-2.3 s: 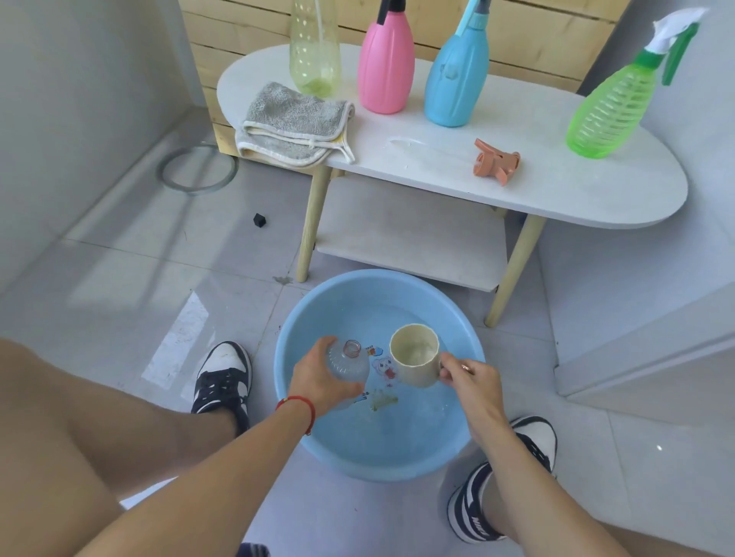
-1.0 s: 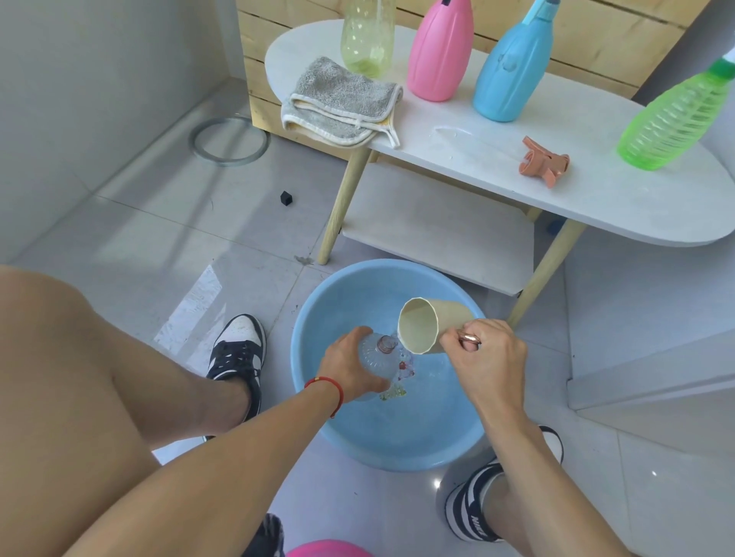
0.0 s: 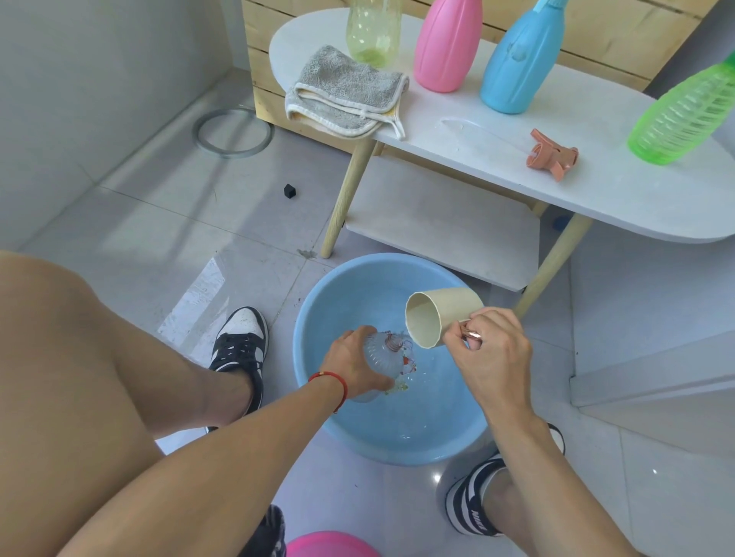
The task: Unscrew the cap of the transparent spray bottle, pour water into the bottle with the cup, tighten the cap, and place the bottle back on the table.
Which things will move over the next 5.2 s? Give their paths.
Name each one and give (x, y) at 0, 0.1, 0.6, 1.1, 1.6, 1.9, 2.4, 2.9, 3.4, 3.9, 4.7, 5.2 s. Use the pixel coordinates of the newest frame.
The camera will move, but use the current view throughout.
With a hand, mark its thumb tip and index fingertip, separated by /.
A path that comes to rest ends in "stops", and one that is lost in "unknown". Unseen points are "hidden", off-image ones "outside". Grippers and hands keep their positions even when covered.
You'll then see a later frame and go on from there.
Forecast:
transparent ribbed spray bottle: (382, 357) (382, 358) (382, 360) (382, 362) (374, 358) (365, 353) (361, 353) (369, 349) (372, 349) (371, 353) (374, 356) (375, 358)
cream cup with metal ring handle: (442, 317) (442, 317) (440, 314) (428, 316) (431, 353) (424, 359) (419, 354) (428, 322) (423, 321) (428, 319) (433, 316) (434, 313)
left hand: (394, 379)/(375, 330) (395, 380)/(375, 330) (395, 383)/(376, 333) (396, 385)/(377, 335) (389, 375)/(361, 334) (382, 371)/(356, 329) (379, 371)/(354, 327) (384, 373)/(362, 324) (385, 374)/(365, 324) (384, 377)/(365, 329) (387, 381)/(369, 334) (387, 382)/(369, 335)
right hand: (460, 329)/(474, 351) (460, 328)/(473, 350) (461, 322)/(468, 349) (451, 326)/(454, 352) (454, 387)/(452, 388) (440, 389)/(430, 385) (443, 358)/(456, 382) (460, 334)/(491, 356) (448, 328)/(477, 350) (450, 327)/(476, 350) (454, 326)/(472, 349) (455, 324)/(468, 346)

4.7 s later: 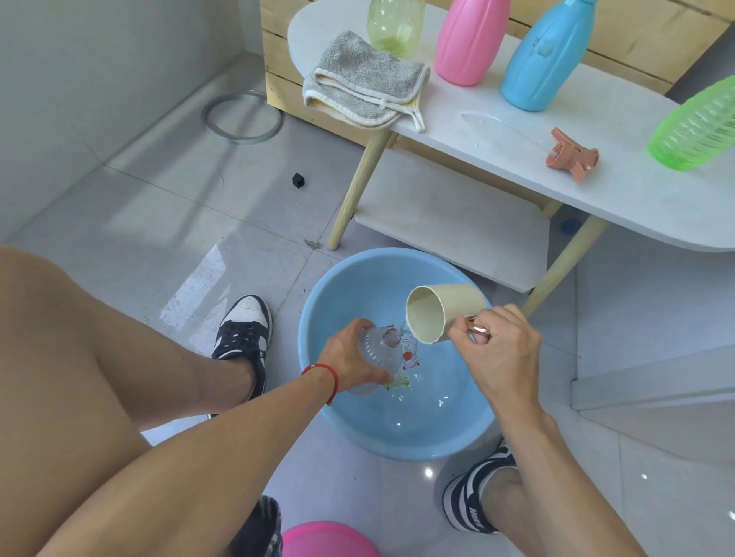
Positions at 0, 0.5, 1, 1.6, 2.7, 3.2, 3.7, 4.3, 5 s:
cream cup with metal ring handle: (443, 312) (444, 310) (440, 309) (432, 311) (424, 346) (434, 313) (429, 317) (433, 315) (435, 311)
right hand: (464, 324)/(482, 347) (464, 321)/(478, 344) (462, 317)/(471, 341) (452, 321)/(461, 348) (448, 354)/(475, 382) (465, 323)/(496, 351) (453, 326)/(477, 351) (456, 325)/(478, 350) (456, 322)/(473, 346)

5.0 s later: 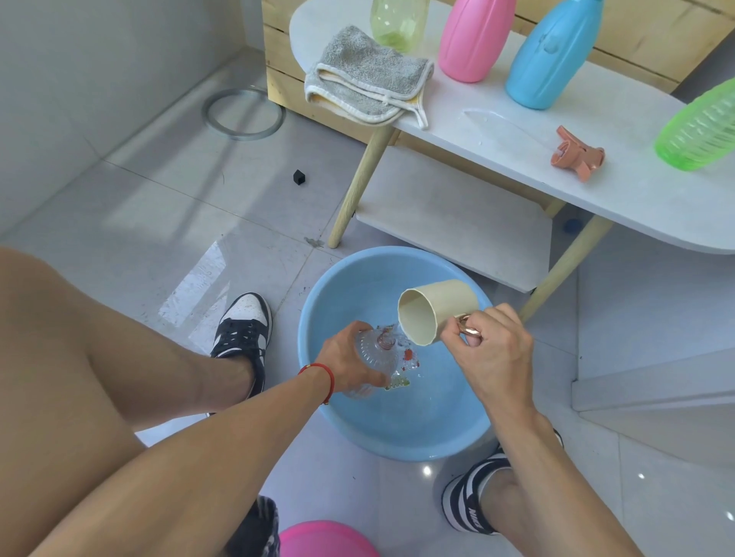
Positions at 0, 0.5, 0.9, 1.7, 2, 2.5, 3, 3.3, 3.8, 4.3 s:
cream cup with metal ring handle: (436, 311) (433, 308) (430, 307) (443, 358) (424, 369) (427, 347) (418, 329) (420, 329) (423, 327) (424, 325)
right hand: (457, 323)/(474, 347) (457, 319)/(467, 340) (451, 315)/(460, 340) (451, 370)/(455, 388) (428, 401)/(423, 406) (457, 353)/(487, 379) (449, 336)/(481, 358) (443, 337)/(472, 359) (445, 331)/(471, 355) (446, 332)/(467, 353)

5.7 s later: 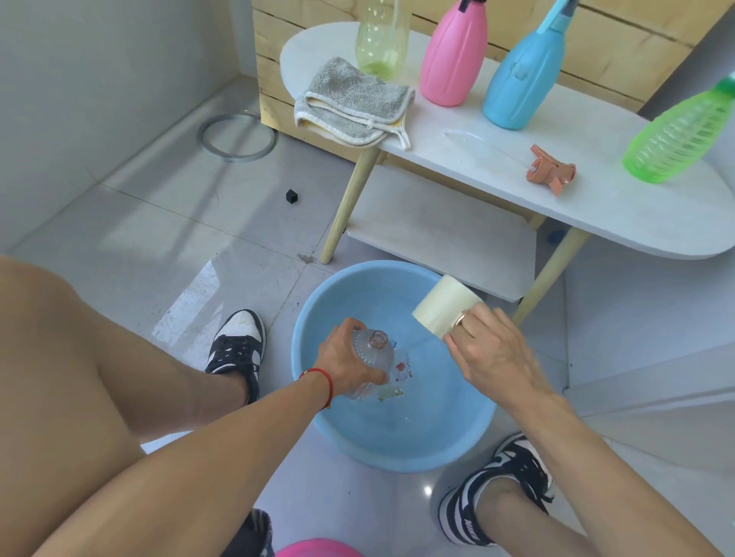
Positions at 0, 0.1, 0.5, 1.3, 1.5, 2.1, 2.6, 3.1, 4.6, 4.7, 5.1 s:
transparent ribbed spray bottle: (370, 356) (374, 350) (404, 296) (475, 194) (469, 191) (420, 202) (394, 207) (423, 230) (428, 229) stops
orange spray head with tube: (550, 171) (550, 171) (550, 171) (550, 171) (550, 171) (564, 177) (576, 219) (522, 187) (490, 198) (492, 197) (502, 195)
cream cup with metal ring handle: (446, 307) (453, 300) (538, 255) (662, 186) (669, 178) stops
left hand: (391, 377)/(369, 331) (396, 369)/(372, 324) (435, 305)/(407, 256) (513, 207)/(499, 154) (511, 203)/(495, 152) (456, 211)/(440, 166) (427, 218)/(410, 166) (441, 255)/(446, 198) (454, 253)/(455, 197) stops
right hand: (458, 327)/(470, 347) (470, 317)/(483, 339) (578, 248)/(609, 289) outside/(722, 216) (595, 169)/(599, 147) (549, 179)/(545, 152) (558, 210)/(546, 199) (493, 209)/(511, 181) (454, 202)/(481, 207) (464, 200)/(494, 205) (464, 199)/(503, 208)

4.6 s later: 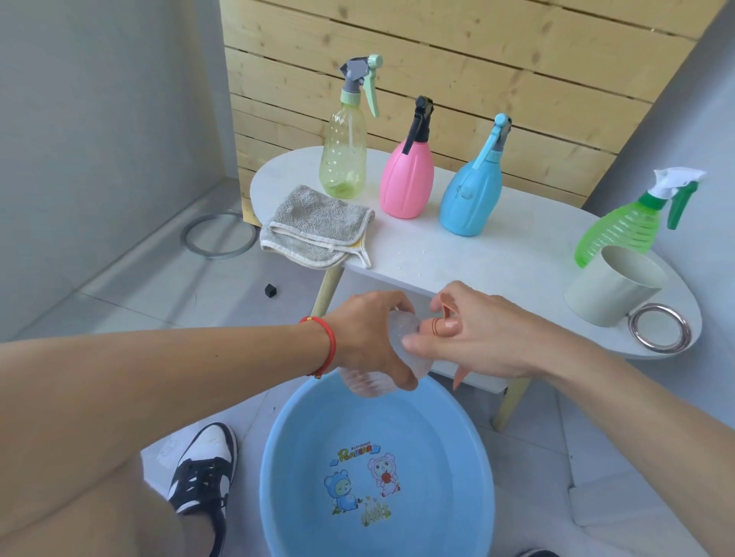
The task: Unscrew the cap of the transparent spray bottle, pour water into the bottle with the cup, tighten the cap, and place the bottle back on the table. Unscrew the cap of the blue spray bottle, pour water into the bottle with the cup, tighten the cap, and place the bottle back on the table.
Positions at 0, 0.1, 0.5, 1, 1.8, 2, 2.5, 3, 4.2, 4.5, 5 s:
transparent ribbed spray bottle: (390, 351) (394, 350) (395, 348) (426, 334) (546, 226) (538, 228) stops
orange spray head with tube: (442, 332) (445, 329) (452, 331) (491, 321) (597, 172) (584, 173) stops
blue spray bottle: (471, 199) (471, 199) (471, 199) (471, 199) (471, 199) (471, 199) (475, 184) (489, 197) (379, 263) (367, 262) (366, 256)
blue and grey spray head with tube: (500, 134) (500, 134) (500, 134) (500, 134) (500, 134) (500, 134) (488, 130) (519, 154) (466, 259) (504, 250) (494, 264)
left hand: (417, 381)/(415, 317) (417, 380)/(415, 316) (417, 381)/(417, 316) (449, 370)/(441, 301) (590, 223)/(552, 184) (578, 224)/(534, 182) (500, 208)/(459, 186) (508, 224)/(475, 186) (380, 299)/(380, 229) (376, 298)/(363, 233) (384, 290)/(359, 233)
right hand: (408, 335)/(438, 332) (419, 330)/(450, 330) (419, 330)/(458, 335) (455, 319)/(481, 334) (663, 261)/(641, 259) (649, 265)/(635, 257) (590, 268)/(587, 256) (576, 243)/(563, 248) (472, 224)/(437, 258) (504, 256)/(496, 232) (504, 260)/(511, 252)

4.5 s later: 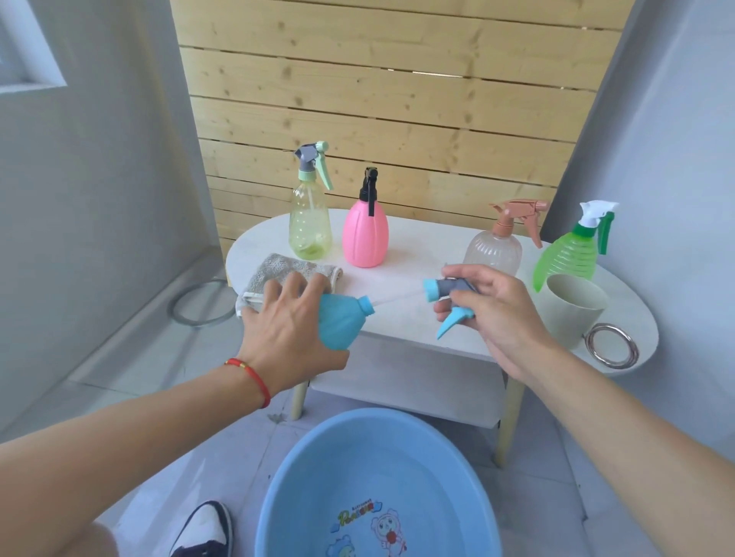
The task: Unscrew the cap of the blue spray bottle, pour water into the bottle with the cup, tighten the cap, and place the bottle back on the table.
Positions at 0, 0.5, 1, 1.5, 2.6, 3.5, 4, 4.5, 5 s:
cream cup with metal ring handle: (568, 308) (568, 308) (568, 308) (579, 303) (409, 549) (394, 494) (397, 492) (405, 491) (408, 483)
blue spray bottle: (334, 320) (333, 315) (369, 355) (383, 435) (330, 545) (341, 534) (347, 541) (354, 546) (355, 550)
blue and grey spray head with tube: (454, 294) (456, 303) (459, 312) stops
left hand: (344, 354)/(326, 295) (351, 346)/(322, 296) (392, 375)/(372, 321) (410, 445)/(387, 406) outside/(328, 511) outside/(339, 500) outside/(344, 507) outside/(347, 513) outside/(350, 516)
right hand: (456, 299)/(445, 279) (464, 299)/(471, 290) (583, 276)/(612, 282) (619, 320)/(651, 351) outside (426, 506)/(464, 543) (425, 508)/(454, 545) (433, 508)/(456, 545) (432, 498)/(447, 535)

